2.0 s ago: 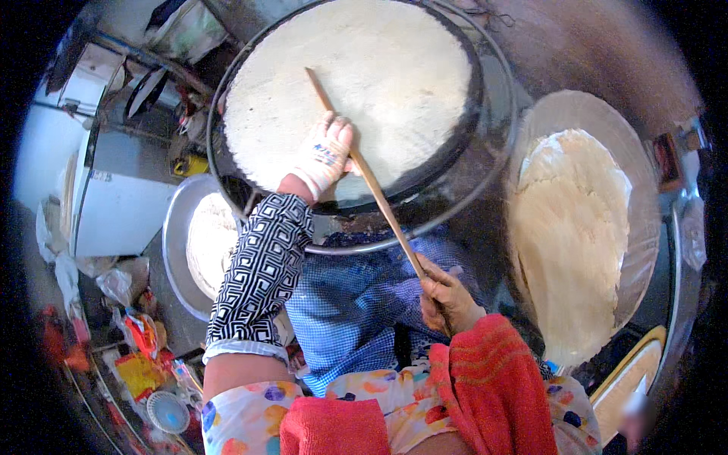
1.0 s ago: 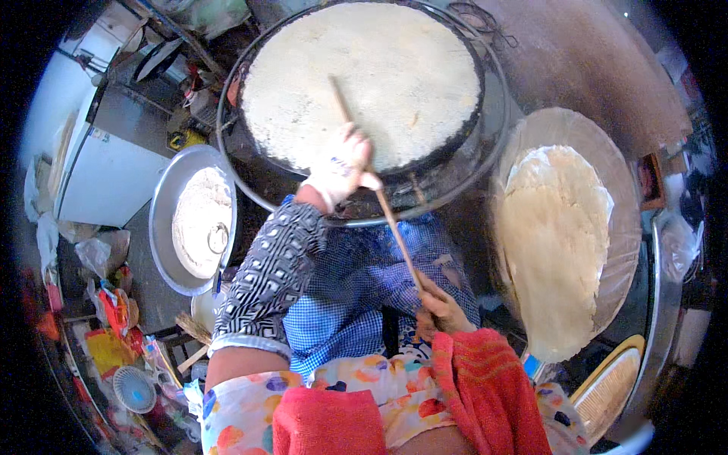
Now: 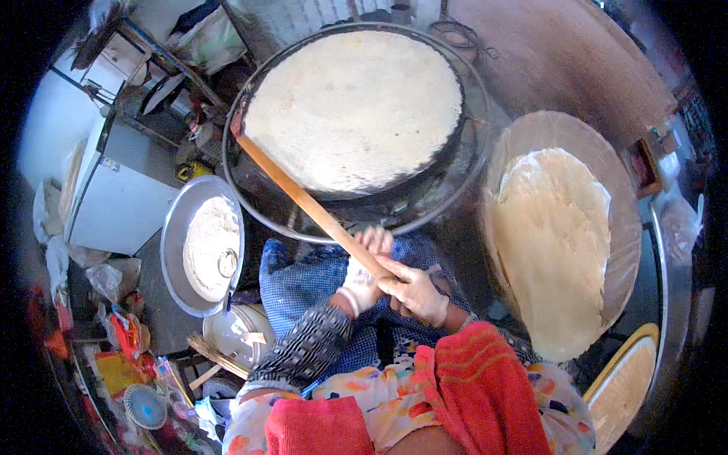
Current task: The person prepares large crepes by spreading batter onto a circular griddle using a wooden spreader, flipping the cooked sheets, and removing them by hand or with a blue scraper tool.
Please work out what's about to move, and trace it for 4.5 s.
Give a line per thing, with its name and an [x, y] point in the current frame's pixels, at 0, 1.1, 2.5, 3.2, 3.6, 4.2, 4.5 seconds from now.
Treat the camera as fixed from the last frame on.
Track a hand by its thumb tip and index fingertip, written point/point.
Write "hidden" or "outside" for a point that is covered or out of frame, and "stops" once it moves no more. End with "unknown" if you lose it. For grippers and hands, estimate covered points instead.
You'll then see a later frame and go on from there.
long wooden spreader stick: [318, 214] [298, 217] [323, 212] [356, 220] [436, 171] [316, 159] [313, 213]
left hand: [389, 262]/[379, 242] [283, 207]/[263, 176] [382, 266]/[376, 244] [373, 231]/[351, 186] [434, 180]/[427, 145] [312, 152]/[304, 131] [312, 217]/[295, 177]
right hand: [390, 284]/[387, 260] [354, 274]/[349, 249] [390, 287]/[387, 261] [437, 309]/[435, 280] [477, 260]/[484, 231] [358, 210]/[355, 196] [373, 287]/[374, 258]

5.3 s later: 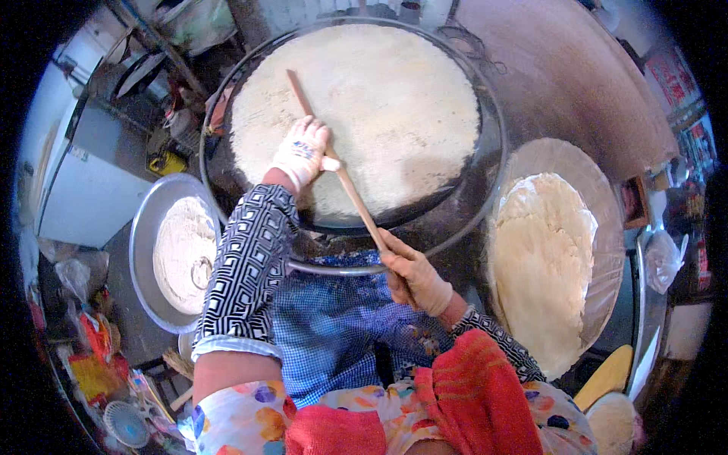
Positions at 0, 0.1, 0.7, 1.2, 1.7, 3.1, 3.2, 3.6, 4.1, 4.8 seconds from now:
long wooden spreader stick: [348, 185] [318, 195] [503, 164] [390, 246] [287, 237] [319, 191] [286, 212] [471, 162] [255, 374] hidden
round black griddle with metal ring: [355, 125] [355, 125] [343, 126] [350, 127] [350, 127] [350, 127] [350, 127] [334, 134] [326, 154] [326, 154]
left hand: [337, 169]/[324, 130] [304, 176]/[292, 140] [311, 266]/[298, 255] [386, 291]/[372, 242] [289, 237]/[267, 196] [306, 180]/[296, 139] [273, 201]/[257, 164] [291, 256]/[281, 248] [396, 327]/[390, 304] [282, 332]/[272, 320]
right hand: [385, 260]/[379, 237] [358, 267]/[354, 242] [502, 260]/[506, 240] [432, 352]/[433, 328] [352, 324]/[347, 296] [359, 279]/[360, 245] [346, 290]/[344, 256] [500, 247]/[506, 234] [343, 378]/[315, 359] [465, 392]/[492, 374]

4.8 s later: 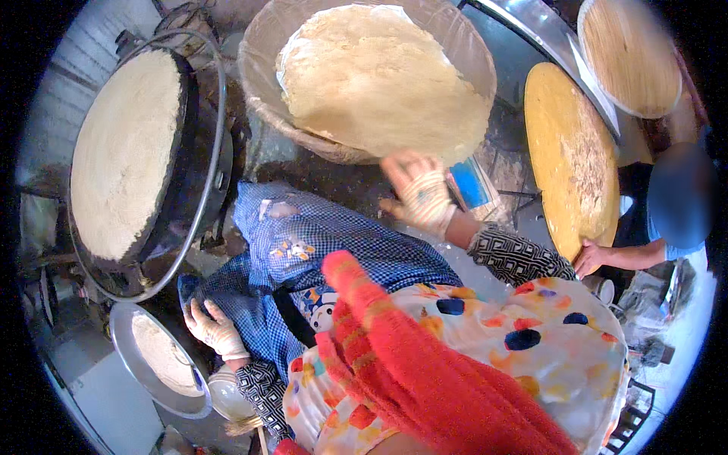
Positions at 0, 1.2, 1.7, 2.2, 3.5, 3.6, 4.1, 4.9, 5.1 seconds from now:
round black griddle with metal ring: [136, 162] [136, 162] [136, 162] [136, 162] [120, 168] stops
large thin pale crepe: [125, 156] [125, 156] [125, 156] [125, 156] [125, 156] [125, 156] [125, 156] [108, 175] [106, 168]
large thin golden crepe: [389, 100] [386, 25] [371, 57] [341, 55] stops
blue scraper: [469, 184] [469, 184] [469, 184] [462, 187] [159, 192] [156, 207] [148, 220] [142, 220] [138, 215]
left hand: [207, 300]/[193, 298] [206, 297]/[196, 293] [207, 311]/[199, 310] [211, 304]/[202, 301] [148, 298]/[147, 300] [178, 272]/[178, 278] [217, 300]/[188, 296] unknown
right hand: [385, 204]/[384, 163] outside [443, 89]/[453, 76] [454, 202]/[470, 177] [167, 175]/[160, 179] [163, 185]/[156, 192] [151, 200]/[149, 203] [145, 197]/[143, 199] [140, 194]/[137, 196]

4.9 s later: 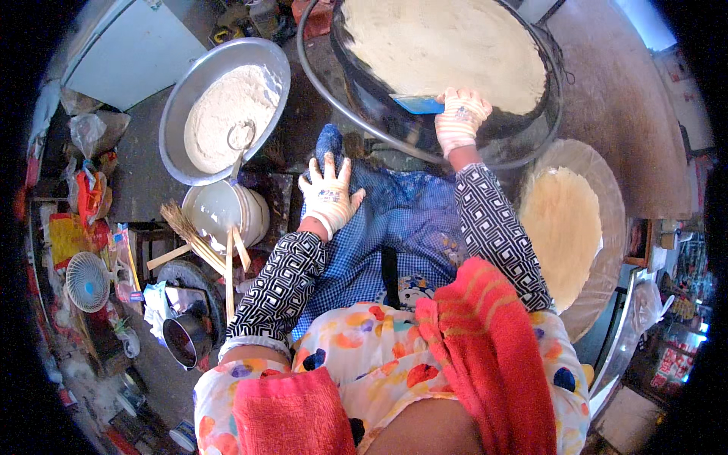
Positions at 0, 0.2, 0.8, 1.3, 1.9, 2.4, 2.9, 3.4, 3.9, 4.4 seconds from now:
round black griddle with metal ring: [439, 55] [439, 55] [439, 55] [439, 55] [439, 55] [439, 55] [452, 61] [463, 75] stops
large thin pale crepe: [444, 48] [449, 45] [454, 35] [451, 33] [452, 32] [451, 33] [469, 35] [488, 42] [490, 43] [510, 65]
blue scraper: [425, 104] [427, 97] [392, 61] [392, 61] [384, 56] [396, 60] [406, 41] [407, 31] [408, 34] [436, 22]
right hand: [445, 104]/[443, 101] [446, 97]/[442, 93] [416, 76]/[406, 62] [411, 74]/[403, 64] [403, 73]/[398, 65] [414, 76]/[413, 65] [419, 58]/[420, 50] [421, 48]/[420, 40] [420, 47]/[418, 43] [439, 40]/[439, 32]

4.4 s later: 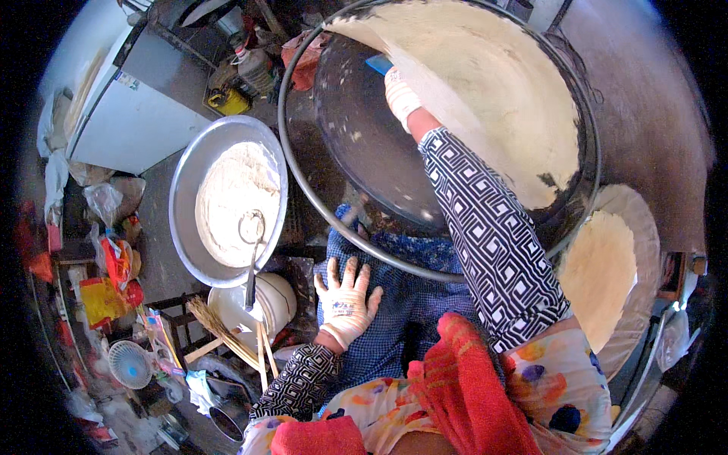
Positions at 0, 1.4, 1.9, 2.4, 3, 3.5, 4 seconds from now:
round black griddle with metal ring: [449, 114] [449, 114] [449, 114] [433, 129] [443, 134] stops
large thin pale crepe: [483, 85] [446, 113] [446, 113] [434, 119] [434, 128] [449, 150] [583, 291]
blue scraper: [381, 65] [532, 437] stops
left hand: [378, 293]/[365, 268] [363, 302]/[352, 277] [301, 245]/[285, 210] [366, 276]/[368, 263] [419, 309]/[417, 273] [428, 222]/[414, 198] [415, 230]/[404, 225]
right hand: [396, 84]/[395, 74] [509, 430]/[515, 428] [515, 391]/[518, 388] [456, 214]/[450, 192] [485, 242]/[488, 222] [541, 216]/[530, 212] [597, 373]/[595, 364]

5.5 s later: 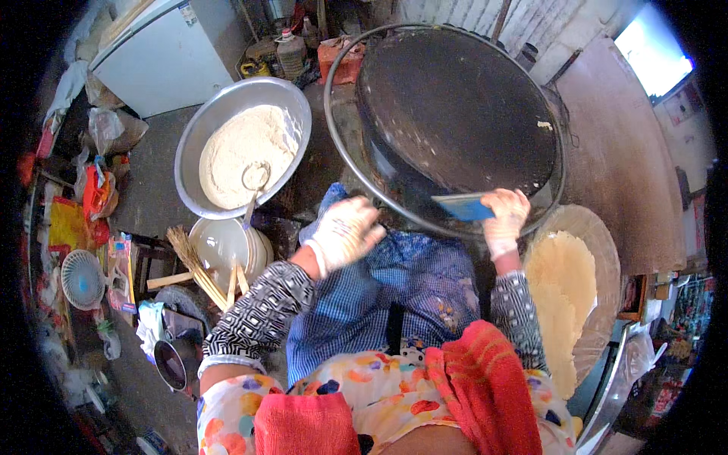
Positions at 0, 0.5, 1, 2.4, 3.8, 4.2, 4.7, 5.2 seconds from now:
long wooden spreader stick: [242, 281] [242, 281] [242, 281] hidden [272, 208] [293, 155] [342, 134] [344, 133]
round black griddle with metal ring: [457, 114] [454, 110] [439, 103] stops
blue scraper: [469, 206] [434, 164] [412, 144] [497, 413] hidden hidden hidden hidden
metal ladle: [256, 176] [256, 176] [256, 176] [256, 176] [256, 176] [249, 169] [255, 104] [283, 151]
left hand: [378, 231]/[374, 213] [337, 160]/[336, 157] [387, 273]/[389, 247] [356, 238]/[354, 218] [227, 268]/[239, 269] [256, 192]/[257, 197] [247, 147]/[240, 141] [236, 192]/[250, 186]
right hand: [491, 211]/[487, 205] [455, 179]/[449, 171] [425, 157]/[417, 147] [480, 421]/[484, 422] [406, 287]/[389, 257] [339, 251]/[339, 250] [349, 245]/[346, 244] [344, 240]/[343, 242]

